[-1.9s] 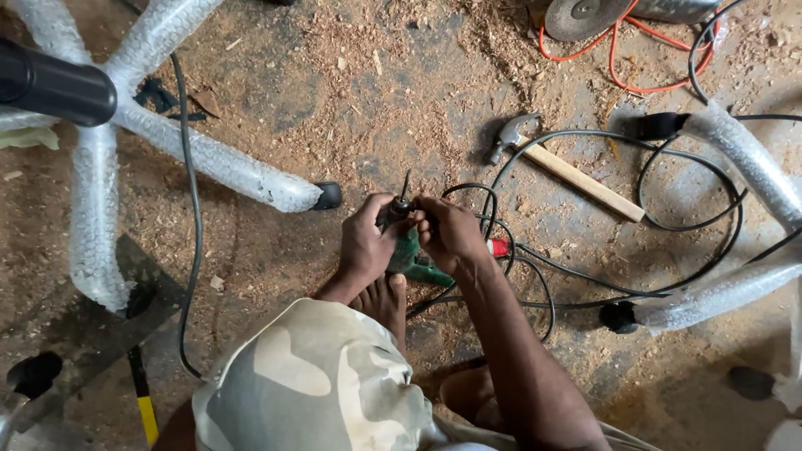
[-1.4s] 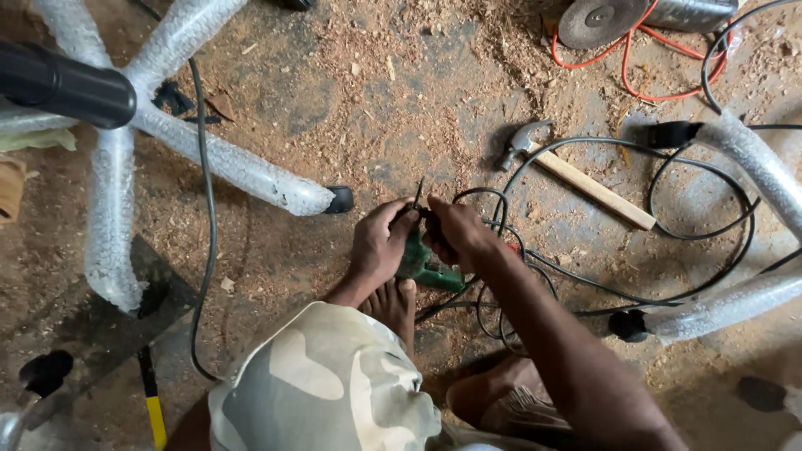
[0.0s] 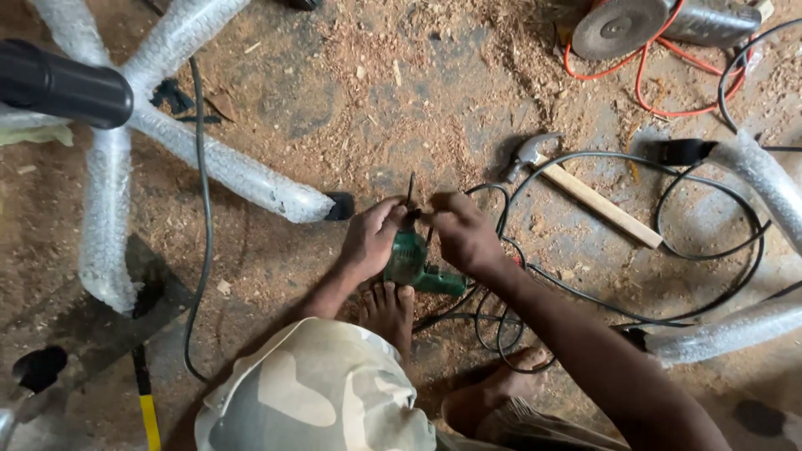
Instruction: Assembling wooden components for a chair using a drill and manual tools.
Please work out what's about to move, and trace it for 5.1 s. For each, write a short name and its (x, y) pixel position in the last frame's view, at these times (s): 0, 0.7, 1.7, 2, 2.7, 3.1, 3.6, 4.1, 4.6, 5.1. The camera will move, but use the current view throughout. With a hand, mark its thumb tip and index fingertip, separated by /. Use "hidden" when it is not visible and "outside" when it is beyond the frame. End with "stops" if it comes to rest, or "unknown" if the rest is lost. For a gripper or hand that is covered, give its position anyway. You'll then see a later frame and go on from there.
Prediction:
claw hammer with wooden handle: (583, 193) (583, 193) (583, 193) (583, 193) (583, 193) (552, 182) (533, 135) (557, 204) (524, 212) (516, 206)
T-shaped metal chuck key: (429, 227) (429, 217) (434, 200) (437, 166) (412, 143) (398, 129) stops
thin drill bit: (410, 188) (411, 188) (418, 186) (412, 175) (398, 180) (411, 182) (416, 180) (409, 176) (390, 189) (389, 180)
left hand: (402, 209)/(409, 199) (405, 210)/(409, 197) (437, 230)/(422, 206) (440, 215)/(413, 212) (426, 215)/(405, 196) (427, 217)/(411, 205) (436, 220)/(411, 198) (427, 218)/(411, 216) (413, 221)/(408, 209) (413, 215)/(416, 203)
right hand: (437, 222)/(430, 218) (444, 216)/(442, 219) (432, 198)/(427, 189) (420, 172)/(422, 166) (497, 165)/(498, 142) (522, 175)/(539, 179) (519, 135)/(528, 114) (503, 160)/(507, 153) (465, 154)/(473, 141) (407, 184)/(410, 194)

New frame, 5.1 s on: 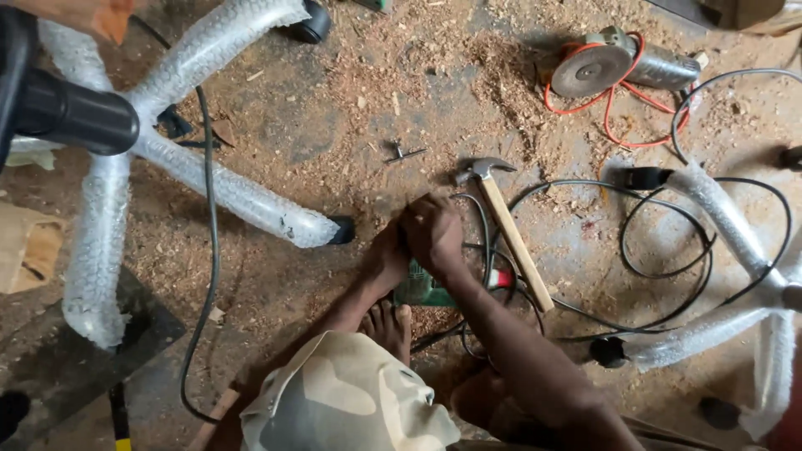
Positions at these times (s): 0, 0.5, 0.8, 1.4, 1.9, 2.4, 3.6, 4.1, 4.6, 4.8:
claw hammer with wooden handle: (509, 228) (501, 215) (502, 216) (536, 224) (478, 239) (519, 235) (531, 223) stops
thin drill bit: (391, 205) (391, 196) (394, 195) (434, 202) hidden hidden hidden (402, 207) (425, 187) (425, 187)
left hand: (413, 238)/(415, 226) (401, 225)/(408, 214) (409, 222)/(407, 223) (441, 233)/(413, 202) (425, 233)/(421, 227) (442, 244)/(432, 236) (431, 234)/(428, 229) (418, 238)/(409, 229) (405, 55)/(399, 23) (401, 61)/(397, 37)
right hand: (408, 208)/(410, 217) (481, 218)/(507, 199) (492, 212)/(494, 206) (513, 199)/(522, 194) (477, 244)/(474, 223) (495, 209)/(507, 195) (420, 215)/(426, 221) (434, 207)/(435, 206) (460, 78)/(453, 76) outside

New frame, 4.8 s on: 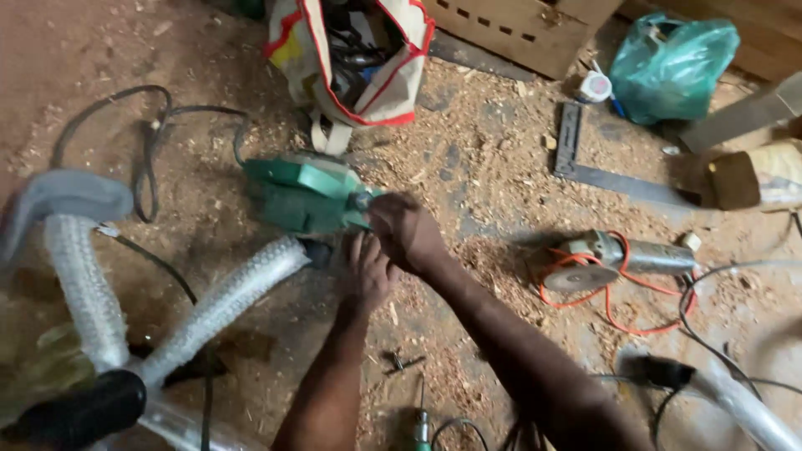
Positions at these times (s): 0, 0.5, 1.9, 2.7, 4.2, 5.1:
green electric drill: (422, 437) (422, 437) (422, 437) outside outside outside
metal pincers: hidden hidden (539, 436) outside outside outside
thin drill bit: (422, 392) (422, 392) (422, 392) (456, 435) outside outside
left hand: (392, 262)/(387, 242) (419, 273)/(405, 238) (395, 278)/(391, 258) outside/(430, 448) outside outside
right hand: (375, 212)/(371, 204) (360, 53)/(364, 56) outside/(532, 432) outside outside outside

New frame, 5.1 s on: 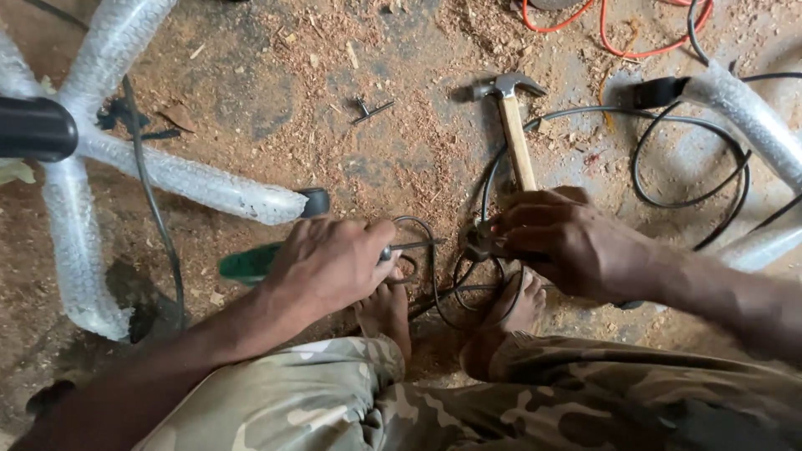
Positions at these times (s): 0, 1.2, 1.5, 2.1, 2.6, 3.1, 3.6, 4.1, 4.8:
green electric drill: (276, 261) (282, 270) (302, 292) (403, 222) stops
metal pincers: (495, 244) (520, 247) (564, 210) (543, 134) (491, 116) (437, 105) stops
thin drill bit: (416, 244) (462, 250) (501, 194) (487, 87) (426, 34) hidden hidden hidden hidden
left hand: (389, 258)/(370, 247) (397, 254)/(380, 259) (381, 243)/(359, 245) (381, 130)/(374, 128) (429, 74)/(436, 66) (380, 55)/(393, 35) (363, 89)/(402, 14) (342, 59)/outside (354, 24)/outside
right hand: (511, 259)/(492, 249) (537, 270)/(519, 266) (562, 236)/(557, 224) (531, 167)/(523, 166) (479, 146)/(471, 157) (428, 48)/(442, 27) (443, 9)/outside (412, 113)/(393, 23) (410, 17)/outside

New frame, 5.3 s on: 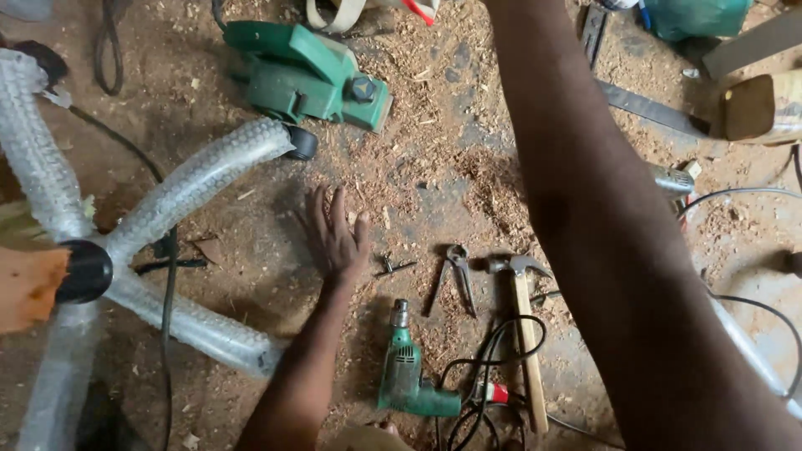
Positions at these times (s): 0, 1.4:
left hand: (362, 212)/(339, 188) (395, 318)/(382, 307)
right hand: outside (455, 417)/(447, 375)

